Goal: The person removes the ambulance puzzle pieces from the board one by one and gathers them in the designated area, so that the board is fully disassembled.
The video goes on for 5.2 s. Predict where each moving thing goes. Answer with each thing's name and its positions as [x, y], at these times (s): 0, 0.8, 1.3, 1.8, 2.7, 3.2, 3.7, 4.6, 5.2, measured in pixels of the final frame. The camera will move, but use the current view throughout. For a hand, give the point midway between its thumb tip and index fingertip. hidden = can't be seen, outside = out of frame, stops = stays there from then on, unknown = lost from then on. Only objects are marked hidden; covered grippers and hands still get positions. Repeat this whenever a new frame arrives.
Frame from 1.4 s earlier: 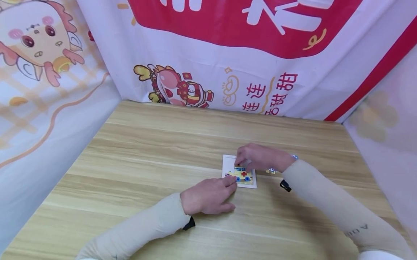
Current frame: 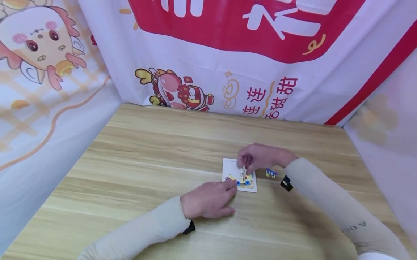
cream puzzle piece with blue window and red siren: [244, 172] [244, 172] [242, 173] [239, 174] [261, 169] [285, 174] stops
right hand: [241, 171] [241, 172] [238, 170] [236, 172] [259, 162] [281, 166] [281, 168] [268, 167] [243, 175]

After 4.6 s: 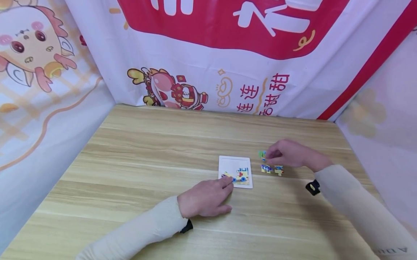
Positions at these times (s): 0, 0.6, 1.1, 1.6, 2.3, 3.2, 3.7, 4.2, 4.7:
puzzle piece with blue windows and red cross: [244, 171] [244, 171] [243, 172] [243, 171] [242, 172] [280, 165] [292, 172] stops
right hand: [263, 162] [238, 171] [237, 175] [238, 174] [242, 169] [280, 163] [291, 170] stops

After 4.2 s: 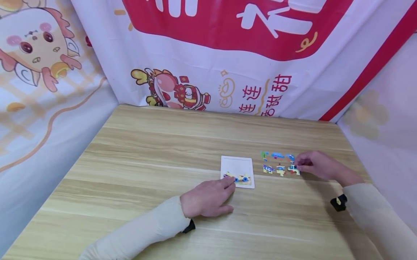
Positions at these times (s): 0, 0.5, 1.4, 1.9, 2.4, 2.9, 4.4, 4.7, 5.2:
yellow corner puzzle piece with dark blue stripe: [227, 176] [227, 176] [227, 176] [227, 176] [228, 177] [228, 177] [271, 181] stops
right hand: [292, 168] [292, 170] [238, 167] [225, 174] [226, 176] [226, 175] [270, 177] [270, 178] [266, 178]

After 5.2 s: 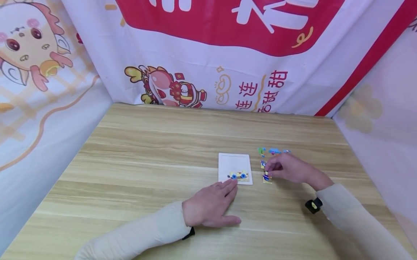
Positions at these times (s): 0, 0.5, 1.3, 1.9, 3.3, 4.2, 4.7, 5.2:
right hand: [264, 174] [261, 171] [239, 178] [240, 180] [241, 182] [242, 181] [241, 177] [233, 176]

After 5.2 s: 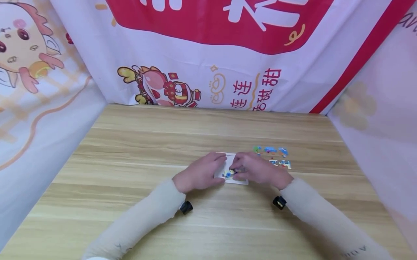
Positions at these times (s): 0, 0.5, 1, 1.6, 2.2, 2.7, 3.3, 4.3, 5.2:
yellow edge puzzle piece with blue wheel: [229, 174] [230, 175] [229, 175] [235, 172] [277, 170] [277, 177] [275, 178] hidden hidden
left hand: [223, 170] [235, 204] [241, 202] [241, 204] unknown
right hand: [228, 175] [230, 174] [229, 175] [235, 168] [277, 167] [276, 174] [274, 175] [240, 173] [237, 175]

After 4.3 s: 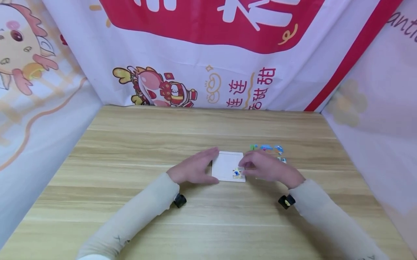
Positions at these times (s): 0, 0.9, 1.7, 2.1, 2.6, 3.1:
yellow corner puzzle piece with blue wheel: [237, 173] [237, 173] [250, 171] [276, 168] [291, 173] [287, 175]
right hand: [238, 171] [234, 173] [248, 166] [273, 165] [286, 168] [285, 170]

